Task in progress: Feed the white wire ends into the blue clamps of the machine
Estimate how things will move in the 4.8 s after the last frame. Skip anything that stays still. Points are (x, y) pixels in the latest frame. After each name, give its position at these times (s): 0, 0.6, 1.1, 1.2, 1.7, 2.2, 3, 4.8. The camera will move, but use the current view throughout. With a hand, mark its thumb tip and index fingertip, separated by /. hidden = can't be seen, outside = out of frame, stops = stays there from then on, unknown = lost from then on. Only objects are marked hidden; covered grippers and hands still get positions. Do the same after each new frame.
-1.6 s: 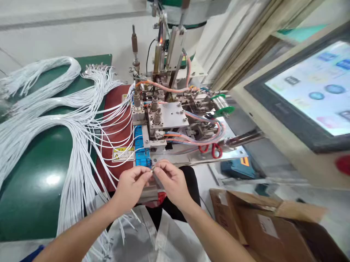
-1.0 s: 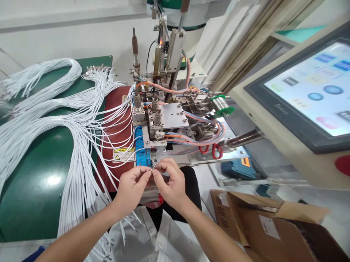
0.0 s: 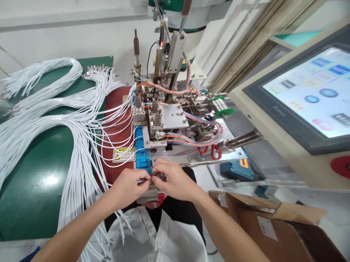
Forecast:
white cable: (150, 178) (150, 169) (147, 167) (145, 165) (142, 163) (142, 164) (142, 163) (136, 150)
left hand: (149, 179)/(150, 185) (148, 173)/(150, 174) (146, 171)/(148, 164) (141, 168)/(145, 165) (136, 164)/(141, 165) (135, 164)/(140, 166) (134, 164)/(141, 166) (132, 205)/(131, 213)
right hand: (156, 176)/(155, 180) (154, 166)/(154, 169) (157, 164)/(156, 168) (158, 162)/(157, 165) (154, 162)/(155, 167) (160, 158)/(158, 166) (155, 157)/(157, 167) (170, 159)/(166, 170)

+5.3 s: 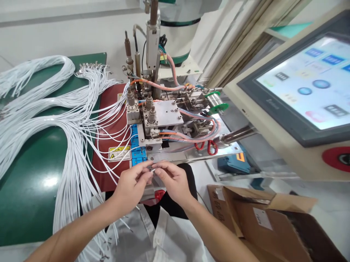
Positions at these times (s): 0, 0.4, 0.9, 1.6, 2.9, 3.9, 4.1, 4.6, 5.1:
white cable: (151, 170) (149, 167) (147, 167) (146, 166) (146, 166) (145, 172) (144, 167) stops
left hand: (150, 172)/(153, 162) (149, 171)/(154, 167) (146, 168)/(150, 170) (146, 167)/(148, 171) (147, 168)/(149, 170) (145, 174)/(147, 177) (144, 169)/(143, 171) (144, 169)/(145, 171) (141, 167)/(147, 166)
right hand: (155, 169)/(154, 169) (155, 165)/(156, 168) (154, 162)/(153, 165) (153, 164)/(151, 169) (152, 164)/(149, 167) (150, 169)/(150, 175) (148, 165)/(147, 172) (150, 165)/(149, 169) (152, 163)/(151, 168)

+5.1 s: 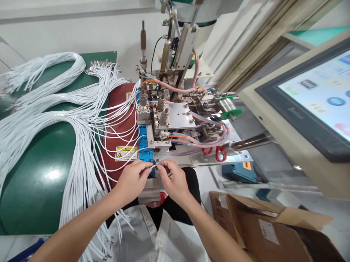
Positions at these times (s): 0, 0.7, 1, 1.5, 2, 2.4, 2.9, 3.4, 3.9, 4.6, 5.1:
white cable: (151, 167) (148, 164) (147, 163) (148, 163) (148, 163) (148, 163) (147, 163) (147, 163) (139, 150) stops
left hand: (149, 169)/(155, 167) (141, 164)/(146, 166) (140, 164)/(146, 167) (140, 164)/(146, 166) (140, 164)/(146, 166) (140, 164)/(146, 166) (140, 164)/(146, 166) (140, 166)/(143, 166) (117, 208)/(120, 215) (157, 173)/(164, 167) (156, 171)/(159, 169)
right hand: (160, 165)/(159, 170) (158, 163)/(158, 168) (158, 160)/(158, 166) (158, 160)/(159, 165) (159, 160)/(159, 164) (159, 161)/(159, 166) (160, 158)/(160, 167) (160, 155)/(162, 166) (177, 158)/(174, 169) (172, 166)/(168, 168) (166, 170)/(159, 166)

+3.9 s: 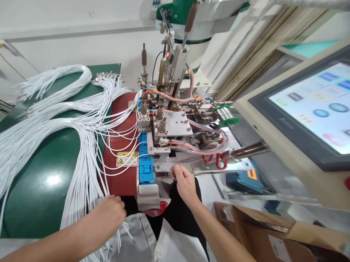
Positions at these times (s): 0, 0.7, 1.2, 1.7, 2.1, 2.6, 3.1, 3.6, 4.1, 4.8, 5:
white cable: hidden (162, 173) (157, 172) (155, 174) (154, 173) (153, 171) (153, 170) (154, 176) (153, 170) (152, 171) (150, 169)
left hand: (117, 213)/(120, 220) (156, 179)/(163, 173) (156, 177)/(158, 175) (151, 174)/(154, 173) (153, 175)/(155, 180) (153, 172)/(155, 176) (152, 170)/(153, 174) (154, 180)/(155, 184) (152, 173)/(153, 176) (149, 174)/(150, 169) (143, 171)/(146, 172)
right hand: (176, 164)/(173, 175) (171, 171)/(167, 173) (164, 176)/(158, 172) (162, 169)/(159, 175) (158, 172)/(156, 176) (157, 171)/(155, 174) (157, 169)/(155, 173) (159, 176)/(157, 180) (161, 171)/(160, 176) (159, 170)/(158, 173) (160, 170)/(158, 174)

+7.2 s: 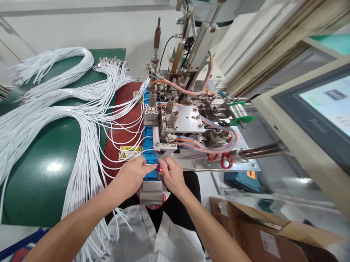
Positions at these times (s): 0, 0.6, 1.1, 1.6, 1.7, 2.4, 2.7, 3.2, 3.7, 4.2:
white cable: (150, 164) (152, 164) (143, 151) stops
white cable: hidden hidden hidden (131, 226) (153, 217) (163, 173) (163, 173) (160, 174) (158, 169) (158, 168)
left hand: (144, 169)/(155, 167) (143, 167)/(147, 169) (145, 170)/(146, 169) (132, 212)/(129, 223) (142, 205)/(144, 214) (162, 174)/(164, 165) (162, 175)/(165, 177) (158, 177)/(163, 176) (158, 171)/(161, 171) (159, 171)/(159, 174)
right hand: (161, 160)/(162, 169) (162, 158)/(164, 170) (181, 159)/(176, 170) (184, 164)/(179, 175) (184, 166)/(177, 177) (165, 174)/(167, 175) (170, 174)/(167, 172) (165, 172)/(164, 177) (166, 167)/(163, 169) (163, 167)/(162, 174)

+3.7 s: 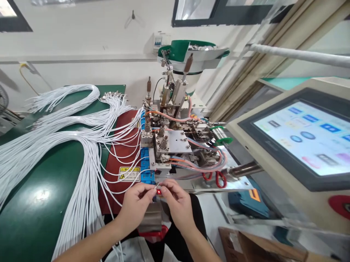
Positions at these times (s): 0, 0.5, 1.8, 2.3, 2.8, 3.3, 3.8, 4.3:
left hand: (156, 190)/(159, 191) (157, 190)/(158, 193) (153, 191)/(154, 193) (153, 191)/(155, 192) (143, 187)/(147, 188) stops

